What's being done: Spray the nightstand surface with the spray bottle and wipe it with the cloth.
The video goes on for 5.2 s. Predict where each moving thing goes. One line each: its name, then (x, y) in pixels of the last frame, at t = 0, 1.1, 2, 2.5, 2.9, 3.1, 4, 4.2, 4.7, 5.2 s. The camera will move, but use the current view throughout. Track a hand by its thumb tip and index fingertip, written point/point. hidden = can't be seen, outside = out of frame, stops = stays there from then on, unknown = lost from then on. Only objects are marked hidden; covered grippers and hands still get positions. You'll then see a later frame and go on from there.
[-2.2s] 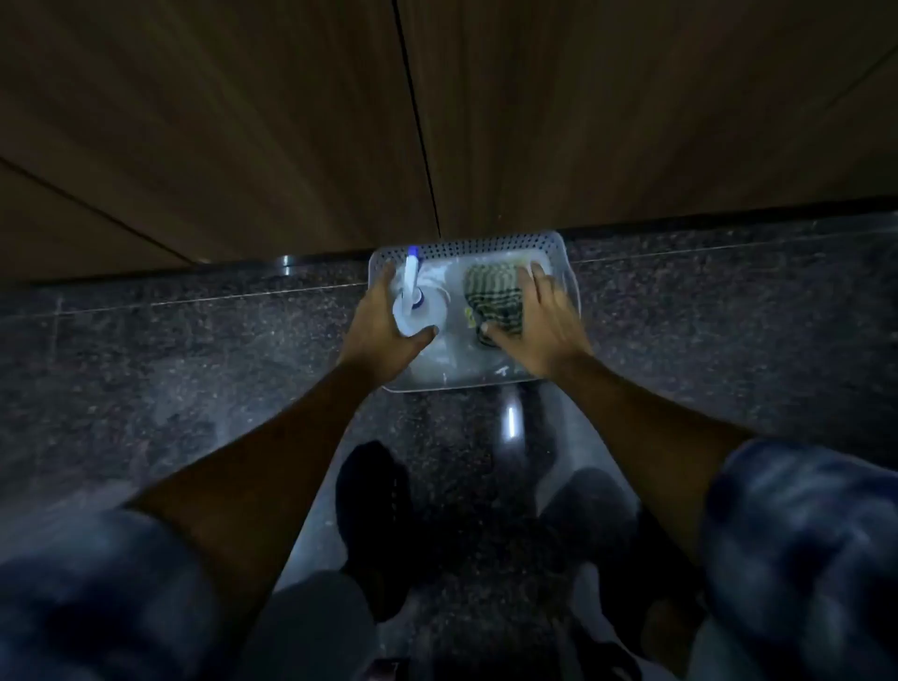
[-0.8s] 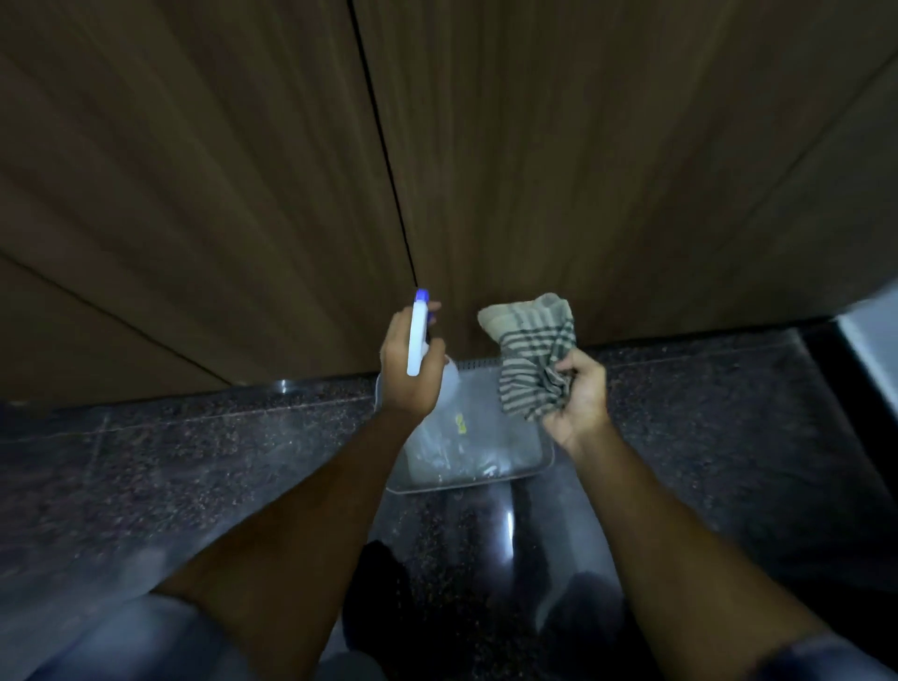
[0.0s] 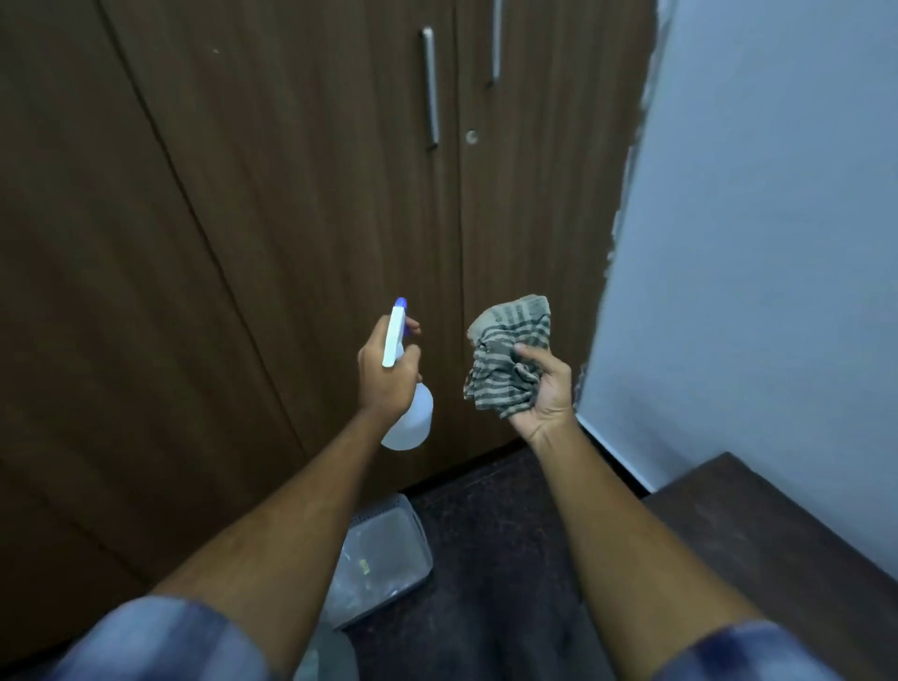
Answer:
white spray bottle with blue nozzle: (406, 393) (878, 552) (695, 532) (694, 508) (668, 511) (654, 508) (622, 476) (630, 477) (633, 479) (562, 521)
green striped cloth: (507, 355) outside outside outside (891, 618) (879, 618) (747, 500) (753, 499) (774, 504) (744, 577)
left hand: (408, 350)/(417, 326) outside (745, 508)/(764, 508) (739, 490)/(750, 487) (722, 495)/(732, 495) (709, 489)/(694, 491) (673, 471)/(676, 474) (682, 470)/(686, 474) (687, 476)/(691, 479) (617, 516)/(619, 519)
right hand: (510, 348)/(505, 330) outside outside outside outside (895, 625)/outside (707, 488)/(723, 470) (728, 506)/(741, 485) (734, 497)/(752, 480) (706, 588)/(730, 566)

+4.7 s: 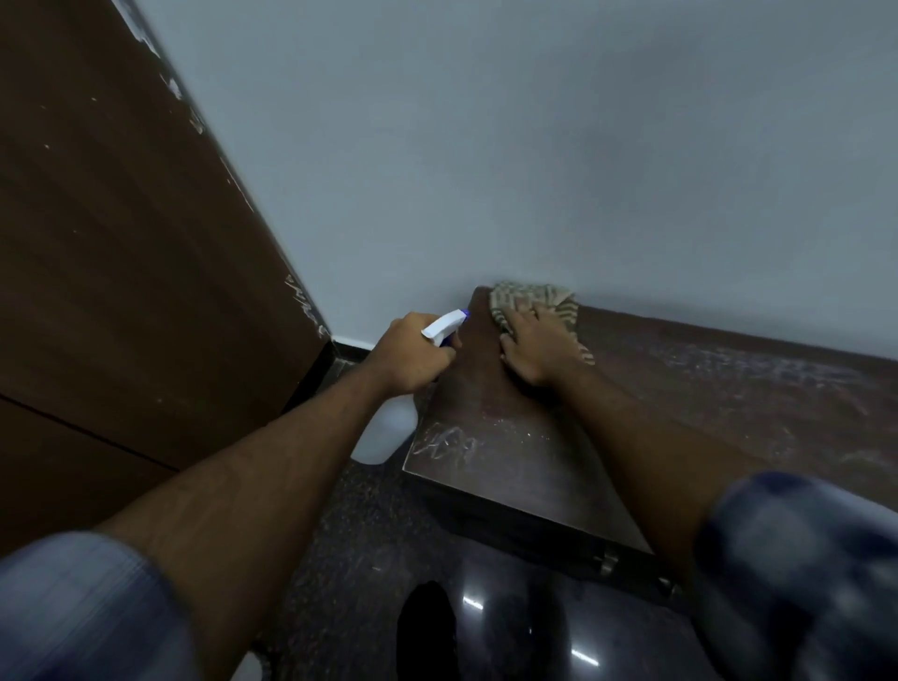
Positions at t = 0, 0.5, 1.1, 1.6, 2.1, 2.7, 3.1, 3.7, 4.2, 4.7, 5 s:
white spray bottle with blue nozzle: (394, 404) (336, 545) (322, 546) (323, 536) (404, 448) (470, 429) (462, 427) (586, 431) (590, 422) (600, 435) (701, 456)
green striped cloth: (539, 317) (557, 430) (525, 372) (492, 393) (559, 433) (596, 361) (559, 358) (797, 446) (793, 368) (701, 364) outside
left hand: (447, 354)/(453, 356) (400, 473)/(405, 474) (385, 482)/(395, 480) (383, 472)/(392, 471) (463, 390)/(478, 392) (534, 374)/(537, 382) (523, 374)/(531, 380) (650, 380)/(654, 390) (654, 364)/(659, 377) (668, 382)/(684, 392) (775, 404)/(782, 418)
right hand: (504, 336)/(509, 304) (532, 477)/(538, 423) (480, 394)/(500, 360) (452, 442)/(465, 380) (540, 489)/(535, 434) (566, 396)/(570, 354) (535, 408)/(526, 373) (740, 463)/(766, 426) (743, 387)/(768, 354) (676, 389)/(679, 349) (837, 480)/(871, 449)

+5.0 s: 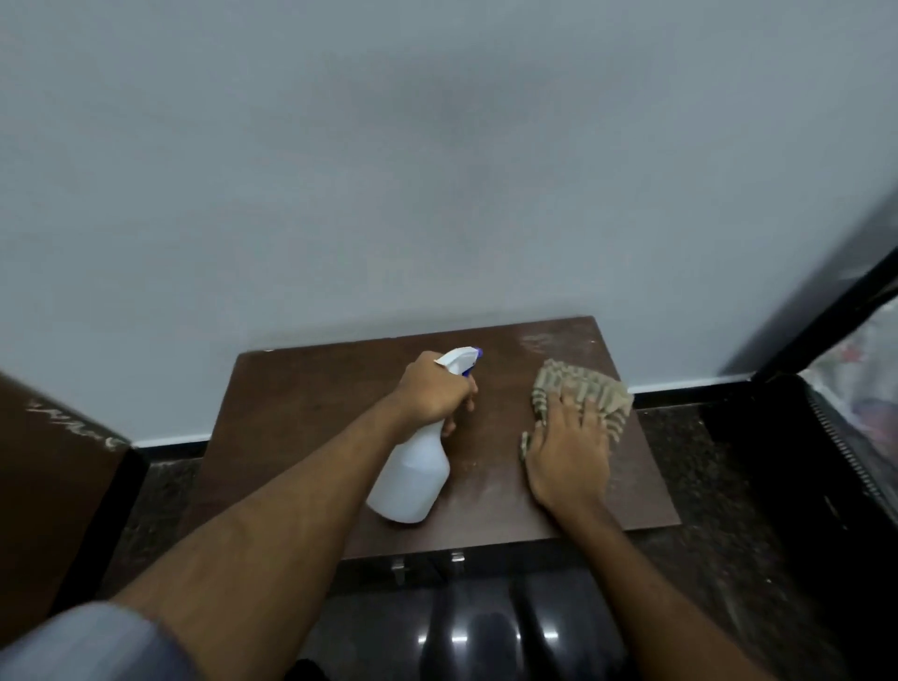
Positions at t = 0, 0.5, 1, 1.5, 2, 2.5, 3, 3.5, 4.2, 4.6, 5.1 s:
white spray bottle with blue nozzle: (420, 452) (411, 472) (426, 472) (424, 583) (417, 666) outside outside outside (105, 671) (95, 596) (169, 515)
green striped cloth: (578, 400) (582, 334) (531, 374) (606, 407) (545, 459) (535, 451) (398, 493) (401, 474) (262, 480) (251, 445) (280, 379)
left hand: (461, 389)/(470, 398) (455, 405)/(468, 410) (472, 403)/(485, 410) (475, 500)/(491, 503) (467, 574)/(480, 564) (406, 587)/(419, 576) (350, 599)/(365, 582) (271, 590)/(282, 594) (154, 556)/(166, 556) (141, 496)/(152, 497) (200, 437)/(215, 439)
right hand: (537, 427)/(557, 393) (551, 350)/(572, 324) (523, 410)/(517, 378) (595, 431)/(597, 399) (529, 509)/(531, 456) (517, 491)/(518, 444) (379, 548)/(370, 497) (395, 509)/(390, 462) (263, 516)/(251, 474) (250, 475)/(239, 435) (247, 413)/(254, 380)

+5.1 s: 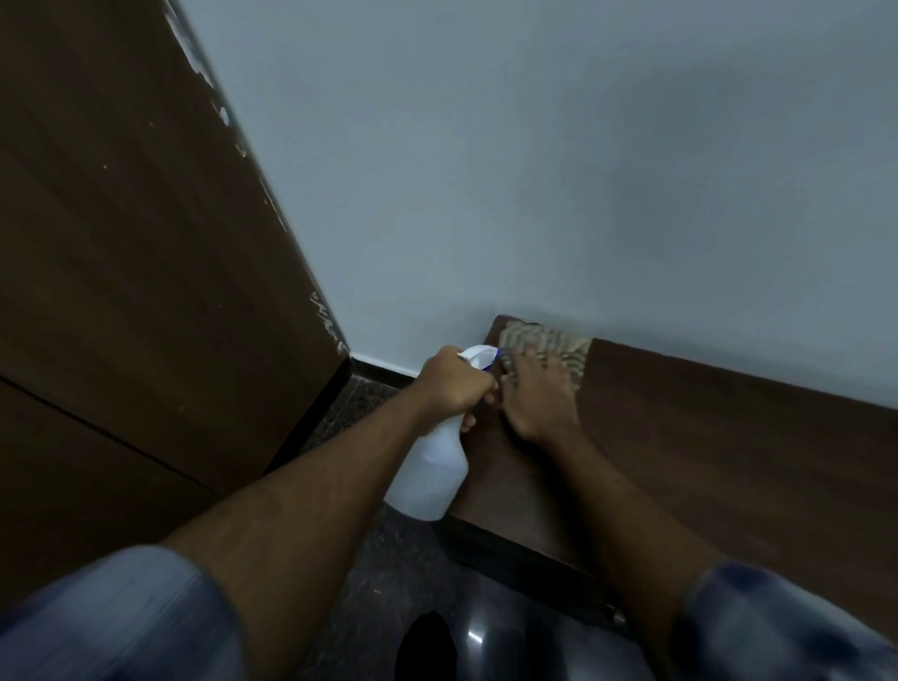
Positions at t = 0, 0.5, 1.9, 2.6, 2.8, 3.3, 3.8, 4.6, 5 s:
white spray bottle with blue nozzle: (436, 445) (423, 427) (721, 508) (769, 641) outside outside outside outside outside
green striped cloth: (543, 355) (522, 338) outside outside outside outside outside (755, 576) outside
left hand: (483, 386)/(487, 392) (476, 373)/(481, 382) (804, 459)/(813, 471) (879, 591)/(889, 605) (872, 648)/(883, 662) outside (705, 680)/outside outside outside
right hand: (505, 376)/(514, 346) (500, 365)/(503, 330) (894, 458)/outside outside outside outside (853, 617)/(862, 561) (706, 613)/(706, 553) outside

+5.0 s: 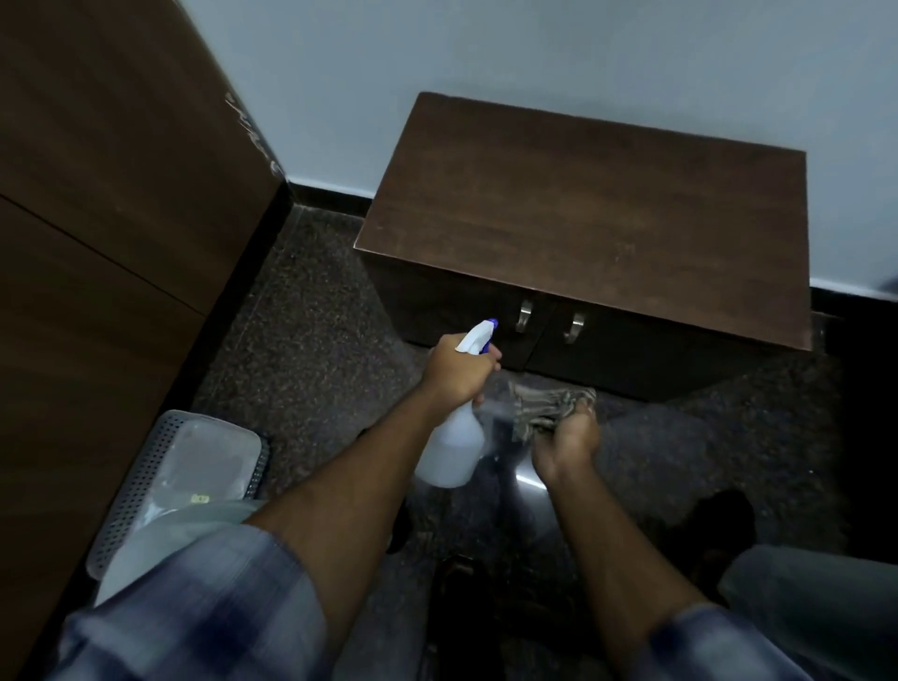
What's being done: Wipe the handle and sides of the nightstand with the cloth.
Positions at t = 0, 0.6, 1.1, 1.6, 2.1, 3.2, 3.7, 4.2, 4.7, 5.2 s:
white spray bottle with blue nozzle: (456, 420) (438, 407) (451, 402) (454, 410) (479, 413) (490, 408) (521, 411) (571, 425) (575, 420) (602, 426)
green striped cloth: (550, 410) (516, 307) (522, 310) (516, 303) (579, 385) (580, 314) (668, 360) (690, 360) (689, 343) (732, 360)
left hand: (484, 365)/(493, 365) (471, 355)/(480, 353) (471, 349)/(484, 344) (474, 360)/(484, 356) (513, 366)/(525, 363) (524, 355)/(535, 351) (561, 365)/(576, 362) (615, 381)/(627, 382) (622, 375)/(635, 375) (648, 385)/(659, 386)
right hand: (578, 393)/(557, 385) (538, 318)/(522, 295) (537, 316)/(521, 295) (533, 312)/(524, 295) (580, 376)/(583, 370) (608, 319)/(590, 296) (682, 356)/(678, 345) (706, 357)/(695, 348) (786, 332)/(730, 307) (834, 357)/(760, 333)

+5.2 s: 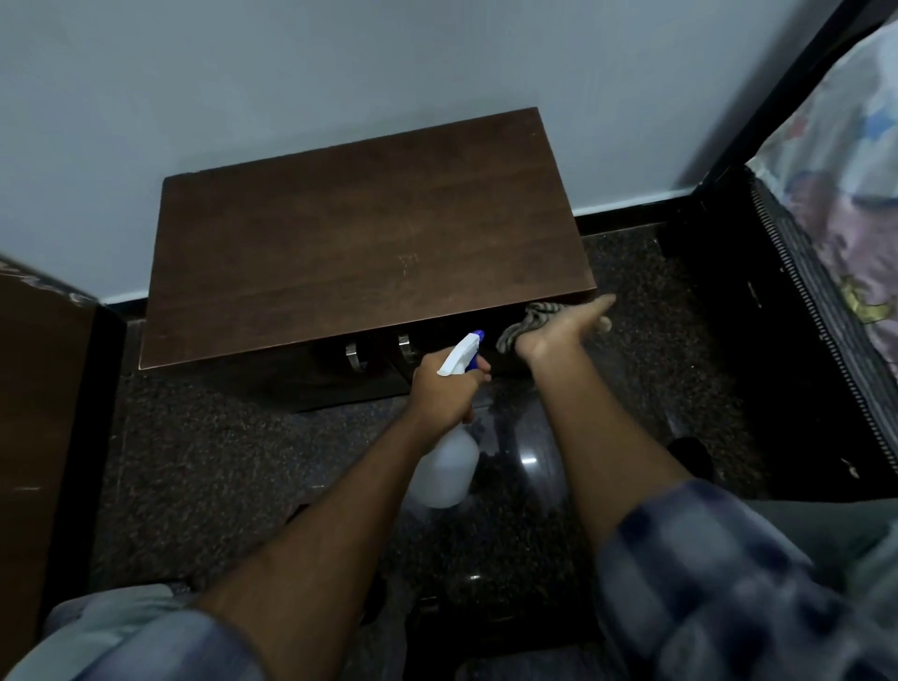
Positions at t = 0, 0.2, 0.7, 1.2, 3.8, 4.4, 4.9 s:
white spray bottle with blue nozzle: (449, 438) (454, 438) (445, 440) (461, 443) (401, 465) (398, 477) (410, 460)
green striped cloth: (544, 320) (538, 324) (543, 320) (539, 344) (443, 373) (433, 370) (459, 350)
left hand: (476, 379)/(485, 376) (481, 379)/(492, 375) (475, 382)/(482, 375) (482, 393)/(484, 398) (409, 416)/(407, 392) (404, 434)/(408, 431) (413, 409)/(419, 404)
right hand: (610, 287)/(560, 284) (607, 286)/(551, 288) (604, 293)/(558, 297) (584, 324)/(540, 317) (450, 356)/(433, 352) (459, 356)/(445, 355) (471, 337)/(458, 331)

